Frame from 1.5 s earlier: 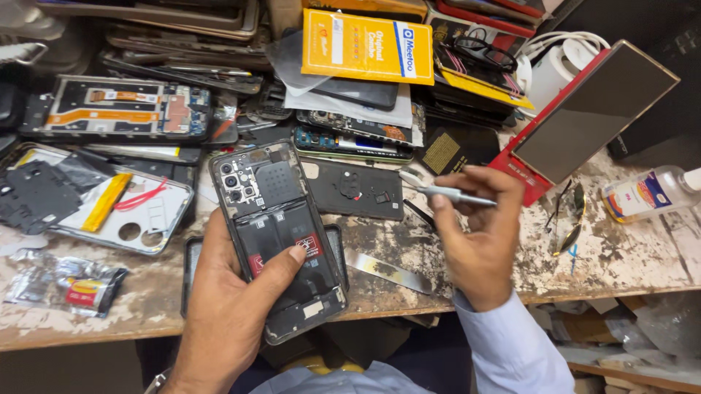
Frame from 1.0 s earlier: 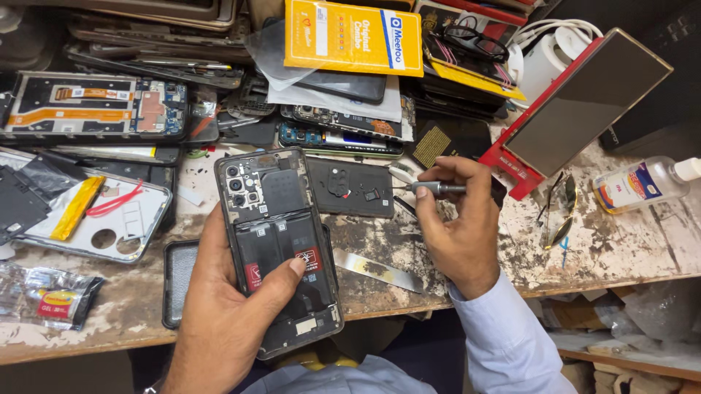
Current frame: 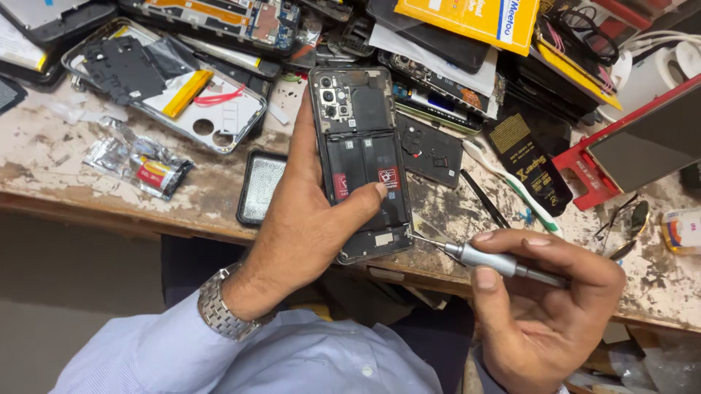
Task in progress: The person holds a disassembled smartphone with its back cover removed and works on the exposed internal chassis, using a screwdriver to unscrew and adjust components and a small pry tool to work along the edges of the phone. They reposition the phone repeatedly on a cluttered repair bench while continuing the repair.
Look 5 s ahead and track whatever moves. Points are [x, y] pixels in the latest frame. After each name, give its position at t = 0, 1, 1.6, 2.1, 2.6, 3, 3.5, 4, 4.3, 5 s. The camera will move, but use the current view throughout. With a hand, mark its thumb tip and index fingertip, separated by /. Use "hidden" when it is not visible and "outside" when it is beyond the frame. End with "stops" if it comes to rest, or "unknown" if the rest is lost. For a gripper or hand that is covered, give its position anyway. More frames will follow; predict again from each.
black smartphone with exposed internals: [360, 164] [360, 166] [366, 166] [366, 170] [363, 173] [363, 173] [354, 177] [352, 178] [342, 180] [340, 190]
silver precision screwdriver: [495, 262] [498, 276] [473, 276] [461, 273] [446, 270] [445, 272] [451, 279] [462, 271] [500, 153] [498, 155]
left hand: [379, 189]/[320, 75] [374, 189]/[329, 75] [383, 202]/[311, 76] [381, 207]/[316, 84] [380, 206]/[320, 81] [382, 207]/[327, 88] [372, 205]/[323, 92] [365, 207]/[312, 94] [360, 205]/[307, 96] [358, 210]/[311, 109]
right hand: [486, 266]/[550, 246] [491, 280]/[552, 268] [457, 277]/[481, 258] [464, 294]/[461, 243] [465, 289]/[465, 252] [443, 283]/[447, 248] [442, 303]/[455, 271] [446, 277]/[469, 255] [485, 154]/[499, 138] [482, 158]/[503, 138]

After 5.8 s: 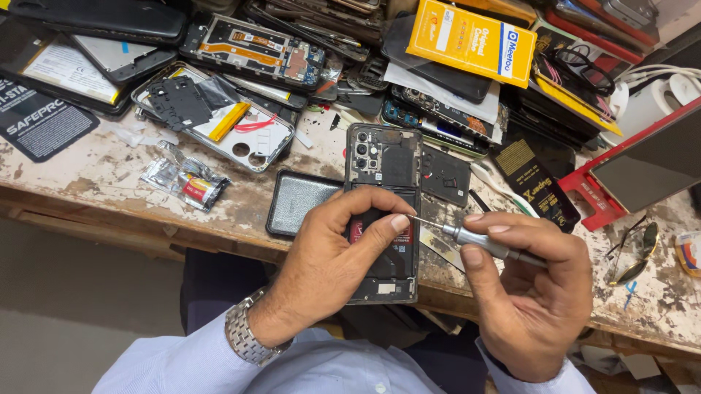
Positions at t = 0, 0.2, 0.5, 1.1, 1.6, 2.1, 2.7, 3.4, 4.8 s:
black smartphone with exposed internals: [381, 214] [380, 215] [370, 200] [370, 192] [376, 190] [363, 184] [349, 183] [356, 186] [363, 190]
silver precision screwdriver: [483, 242] [481, 245] [479, 261] [417, 275] [420, 276] [398, 269] [496, 192] [497, 210] [505, 250]
left hand: [401, 224]/[404, 215] [402, 224]/[405, 215] [373, 212]/[386, 158] [374, 219]/[382, 143] [374, 225]/[383, 149] [363, 224]/[369, 152] [357, 216]/[358, 145] [366, 218]/[367, 147] [386, 203]/[390, 200]
right hand: [471, 250]/[507, 237] [467, 249]/[504, 239] [463, 269]/[500, 253] [420, 290]/[436, 270] [416, 304]/[404, 267] [406, 289]/[399, 257] [485, 193]/[491, 182] [484, 212]/[496, 201] [497, 257]/[523, 241]

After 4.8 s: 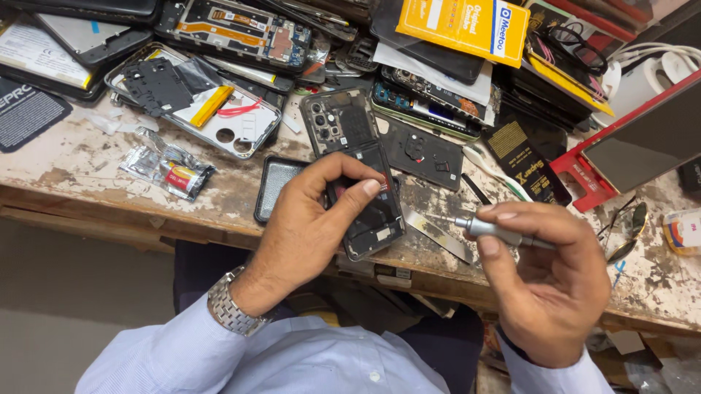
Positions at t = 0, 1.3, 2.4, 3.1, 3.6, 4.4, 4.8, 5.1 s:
black smartphone with exposed internals: [353, 174] [358, 180] [353, 169] [345, 167] [342, 160] [341, 157] [338, 158] [340, 163]
silver precision screwdriver: [497, 232] hidden [441, 250] [437, 237] [429, 233] [425, 233] [422, 233] [433, 227]
left hand: [376, 187]/[381, 184] [379, 192]/[380, 189] [372, 187]/[371, 183] [366, 180]/[366, 175] [365, 175]/[364, 173] [364, 172]/[362, 166] stops
right hand: [489, 240]/[515, 222] [444, 286]/[441, 266] [443, 276]/[444, 238] [441, 245]/[469, 239] [441, 256]/[449, 226] [424, 242]/[419, 217] [425, 244]/[421, 211] [425, 246]/[429, 215]

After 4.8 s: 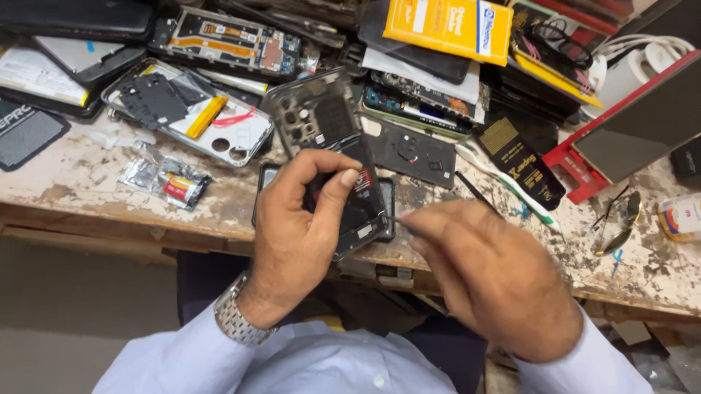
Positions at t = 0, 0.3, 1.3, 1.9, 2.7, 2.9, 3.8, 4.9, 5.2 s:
black smartphone with exposed internals: [330, 162] [332, 167] [333, 164] [323, 156] [316, 159] [305, 165] [289, 189] [377, 187] [441, 179]
silver precision screwdriver: [414, 230] [425, 224] [419, 222] [413, 208] [478, 213] [435, 248] [425, 253] [457, 269] [500, 273]
left hand: [349, 175]/[349, 171] [351, 173]/[350, 167] [349, 172]/[351, 168] [343, 165]/[344, 163] [319, 181]/[317, 175] [323, 200]/[317, 192] [321, 233]/[313, 223] [373, 199]/[378, 195] [343, 208]/[340, 205]
right hand: [418, 241]/[412, 209] [419, 243]/[420, 212] [413, 229]/[414, 190] [410, 213]/[413, 186] [450, 211]/[454, 187] [397, 242]/[395, 232] [390, 253]/[393, 243] [441, 233]/[432, 221] [496, 235]/[481, 225]

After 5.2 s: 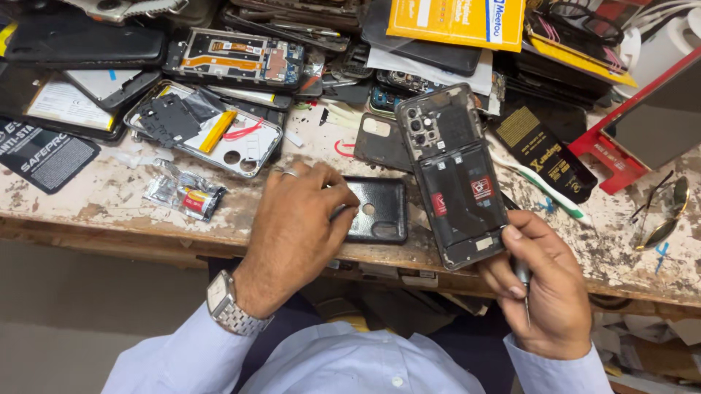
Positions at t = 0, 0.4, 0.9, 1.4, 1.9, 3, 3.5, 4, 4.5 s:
black smartphone with exposed internals: [455, 176] [416, 184] [336, 181] [323, 174] [320, 182] [351, 194] [376, 206] [387, 208] [327, 169]
silver precision screwdriver: [522, 273] [492, 275] [491, 264] [489, 252] [524, 279] [511, 264] [490, 253] [471, 258] [480, 249]
left hand: [352, 211]/[350, 208] [336, 195]/[342, 166] [402, 255]/[407, 220] [387, 240]/[393, 209] [386, 253]/[393, 216] [409, 275]/[419, 245] [411, 285]/[421, 265] [410, 293]/[422, 271] [380, 230]/[385, 186]
right hand: [516, 232]/[499, 222] [480, 238]/[470, 222] [445, 251]/[415, 231] [494, 258]/[506, 189] [500, 267]/[559, 232] [515, 265]/[572, 248] [488, 261]/[530, 224] [475, 269]/[488, 239] [474, 254]/[520, 241]

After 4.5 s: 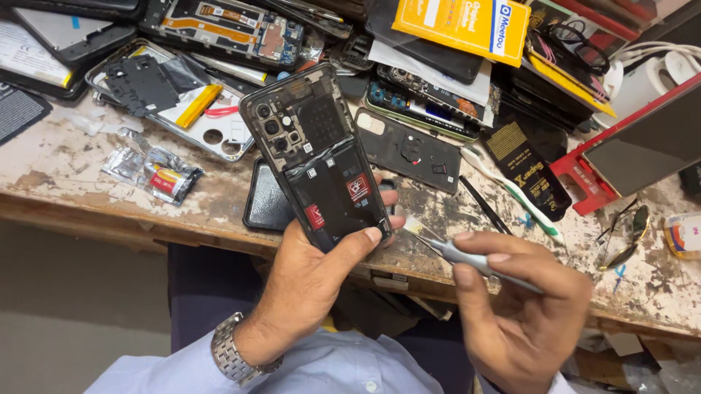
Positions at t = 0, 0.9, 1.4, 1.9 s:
black smartphone with exposed internals: [319, 162] [309, 162] [311, 147] [302, 143]
silver precision screwdriver: [471, 260] [429, 240] [422, 224] [413, 210]
left hand: [369, 232]/[377, 186] [364, 228]/[370, 183] [360, 206]/[374, 173] [345, 193]/[363, 163]
right hand: [463, 265]/[512, 256] [423, 251]/[448, 239] [427, 227]/[431, 200] [424, 210]/[420, 181]

